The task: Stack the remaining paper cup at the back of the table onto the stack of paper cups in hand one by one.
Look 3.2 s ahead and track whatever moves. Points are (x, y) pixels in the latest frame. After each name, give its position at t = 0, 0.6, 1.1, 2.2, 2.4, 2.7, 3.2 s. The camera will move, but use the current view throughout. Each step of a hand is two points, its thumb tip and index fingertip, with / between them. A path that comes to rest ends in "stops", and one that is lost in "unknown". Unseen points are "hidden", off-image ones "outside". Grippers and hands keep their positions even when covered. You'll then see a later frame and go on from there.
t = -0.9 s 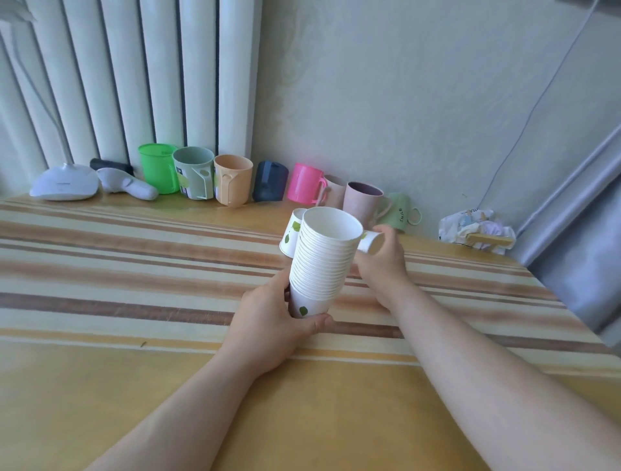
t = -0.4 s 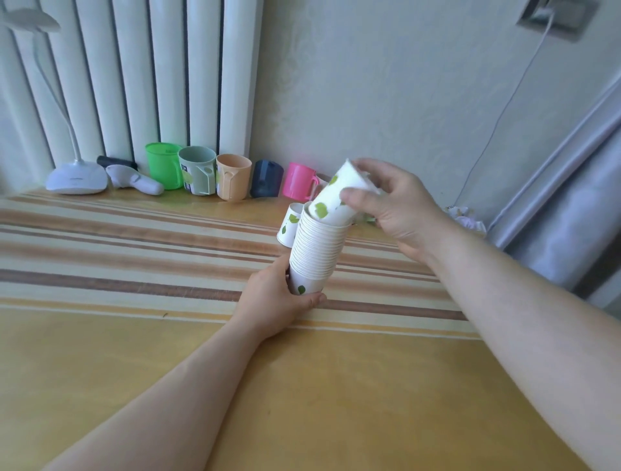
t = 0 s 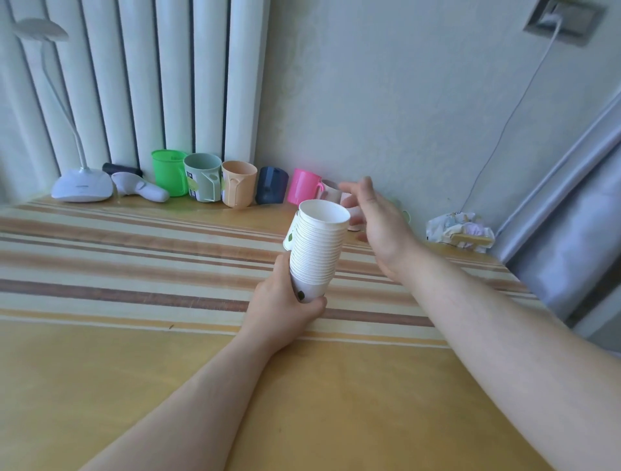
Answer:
stack of white paper cups: (316, 252) (312, 251) (310, 252) (310, 260) (315, 251) (333, 254) (380, 253)
white paper cup with green leaf print: (290, 235) hidden hidden (323, 215) hidden hidden hidden
left hand: (322, 298)/(303, 266) (317, 296)/(301, 263) (314, 300)/(301, 263) (318, 299)/(302, 270) (319, 303)/(306, 269) (319, 315)/(325, 275) (346, 324)/(336, 295)
right hand: (358, 171)/(335, 196) (316, 246)/(315, 234) (319, 273)/(320, 273) (302, 232)/(331, 189) (295, 280)/(312, 236) (309, 304)/(321, 274) (354, 297)/(370, 280)

